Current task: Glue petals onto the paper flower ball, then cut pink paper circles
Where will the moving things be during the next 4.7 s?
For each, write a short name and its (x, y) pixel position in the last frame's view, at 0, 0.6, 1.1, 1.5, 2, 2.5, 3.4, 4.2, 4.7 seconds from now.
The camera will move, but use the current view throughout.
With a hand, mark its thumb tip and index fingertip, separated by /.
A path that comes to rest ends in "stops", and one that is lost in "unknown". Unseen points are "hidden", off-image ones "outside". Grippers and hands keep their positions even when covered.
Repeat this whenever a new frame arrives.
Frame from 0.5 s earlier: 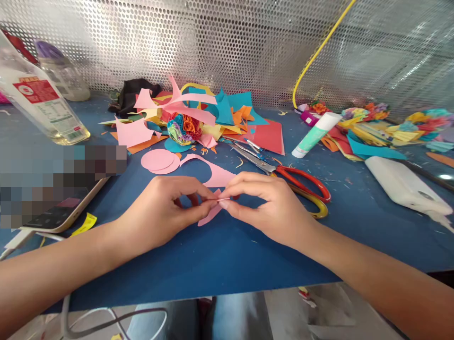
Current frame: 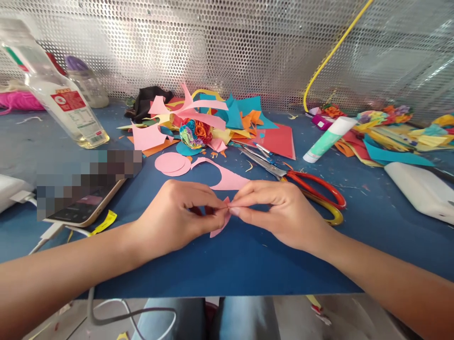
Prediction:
folded pink paper petal: (223, 216) (229, 213) (228, 211) (230, 216) (231, 218) (231, 221) (231, 219) (229, 221) (230, 228)
left hand: (226, 211)/(229, 224) (228, 204)/(233, 205) (230, 208)/(232, 209) (230, 208)/(235, 210) (229, 212)/(236, 212) (231, 211)/(238, 212) (231, 207)/(232, 207) (229, 209)/(229, 208) (230, 221)/(227, 214)
right hand: (233, 209)/(227, 213) (235, 206)/(239, 211) (236, 204)/(235, 210) (236, 207)/(238, 212) (236, 208)/(238, 215) (236, 209)/(238, 214) (236, 209)/(241, 214) (235, 209)/(237, 212) (234, 215)/(236, 218)

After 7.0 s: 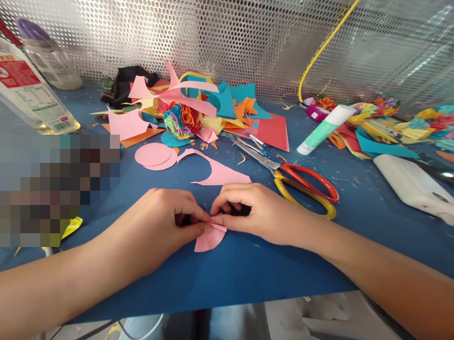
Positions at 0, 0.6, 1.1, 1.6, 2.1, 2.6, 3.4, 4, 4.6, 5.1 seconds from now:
folded pink paper petal: (211, 236) (211, 236) (211, 238) (211, 239) (211, 238) (212, 235) (213, 206) (219, 205) (220, 208) (218, 209)
left hand: (210, 222)/(211, 231) (205, 225)/(212, 235) (210, 229)/(210, 230) (212, 228)/(210, 233) (208, 228)/(213, 235) (207, 228)/(211, 236) (209, 208)/(219, 211) (214, 210)/(223, 212) (212, 217)/(224, 216) (208, 216)/(219, 223)
right hand: (217, 218)/(216, 220) (216, 220)/(216, 222) (219, 220)/(211, 220) (218, 222)/(214, 224) (219, 222)/(214, 225) (228, 217)/(220, 216) (222, 207)/(213, 208) (225, 203)/(218, 204) (230, 206)/(226, 213) (227, 211)/(222, 216)

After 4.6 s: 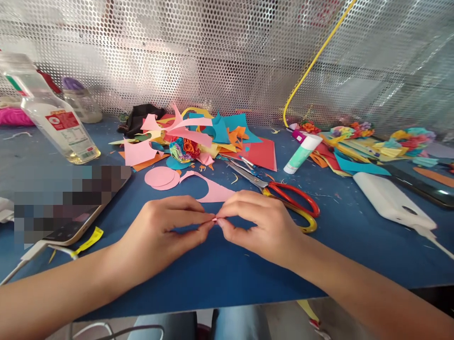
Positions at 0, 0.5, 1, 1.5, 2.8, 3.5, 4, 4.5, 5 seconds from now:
folded pink paper petal: (215, 220) (214, 221) (214, 214) (210, 214) (204, 216) (209, 219) (209, 216) (209, 215) (204, 213)
left hand: (209, 226)/(218, 226) (206, 226)/(215, 232) (208, 223)/(216, 223) (205, 223)/(210, 226) (205, 227)/(205, 230) (206, 219)/(208, 201) (201, 213)/(205, 200) (204, 213)/(206, 200) (178, 187)/(190, 170)
right hand: (223, 218)/(219, 224) (220, 222)/(216, 226) (223, 216)/(217, 220) (219, 221)/(216, 232) (213, 229)/(208, 231) (217, 219)/(212, 222) (214, 221)/(211, 223) (213, 222)/(212, 223) (293, 150)/(224, 158)

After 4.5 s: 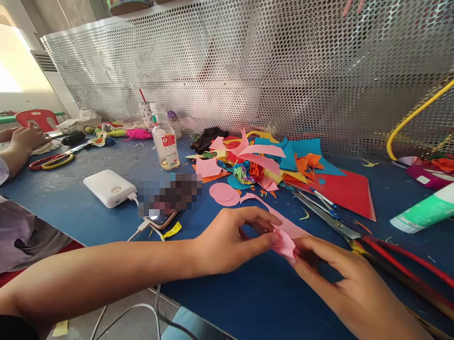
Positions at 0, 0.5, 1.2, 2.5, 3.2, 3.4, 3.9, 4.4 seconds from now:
folded pink paper petal: (284, 244) (279, 239) (279, 239) (282, 232) (280, 253) (279, 255) (284, 254) (282, 247)
left hand: (281, 239)/(281, 226) (254, 205)/(266, 191) (246, 210)/(264, 173) (280, 228)/(281, 224) (285, 244)/(283, 244) (285, 247)/(283, 247) (288, 252)/(282, 243) (287, 252)/(286, 248)
right hand: (286, 253)/(282, 253) (440, 200)/(307, 186) (345, 225)/(298, 206) (285, 237)/(292, 239) (287, 239)/(282, 246) (283, 242)/(281, 250) (289, 248)/(287, 258) (287, 250)/(287, 255)

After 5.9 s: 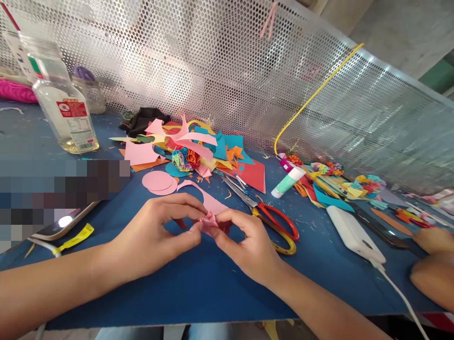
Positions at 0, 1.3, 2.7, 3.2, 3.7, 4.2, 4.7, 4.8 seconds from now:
folded pink paper petal: (209, 224) (213, 230) (205, 215) (204, 211) (200, 241) stops
left hand: (204, 225)/(211, 228) (213, 238)/(208, 238) (205, 217)/(199, 202) (204, 214)/(198, 197) (203, 228)/(199, 237) (199, 232)/(196, 236) (199, 235)/(195, 246) (197, 236)/(192, 247)
right hand: (212, 228)/(210, 230) (216, 228)/(215, 240) (203, 226)/(210, 235) (210, 225)/(206, 225) (203, 230)/(200, 224) (204, 232)/(201, 236) (206, 236)/(199, 238) (208, 237)/(200, 239)

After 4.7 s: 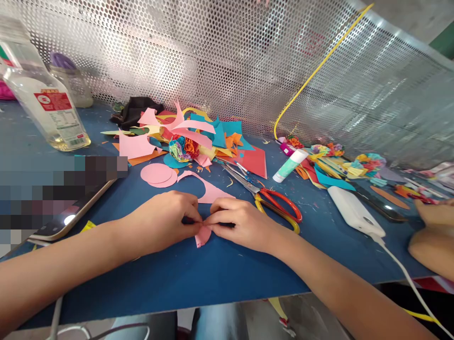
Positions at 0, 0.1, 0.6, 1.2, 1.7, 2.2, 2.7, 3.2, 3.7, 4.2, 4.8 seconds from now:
folded pink paper petal: (203, 234) (203, 234) (203, 232) (207, 216) (213, 211) (214, 209) (213, 214) (217, 222) (215, 217) stops
left hand: (203, 225)/(199, 236) (200, 226)/(197, 238) (203, 225)/(197, 229) (210, 209)/(211, 215) (211, 214)/(213, 219) (209, 214)/(214, 215) (214, 212)/(217, 217) (217, 213)/(219, 218) (216, 210)/(212, 216) (214, 211)/(217, 218) (218, 212)/(214, 216)
right hand: (210, 226)/(203, 229) (212, 226)/(204, 229) (213, 223)/(207, 220) (218, 209)/(214, 209) (218, 211)/(215, 212) (221, 211)/(216, 209) (221, 212)/(219, 207) (220, 213)/(221, 218) stops

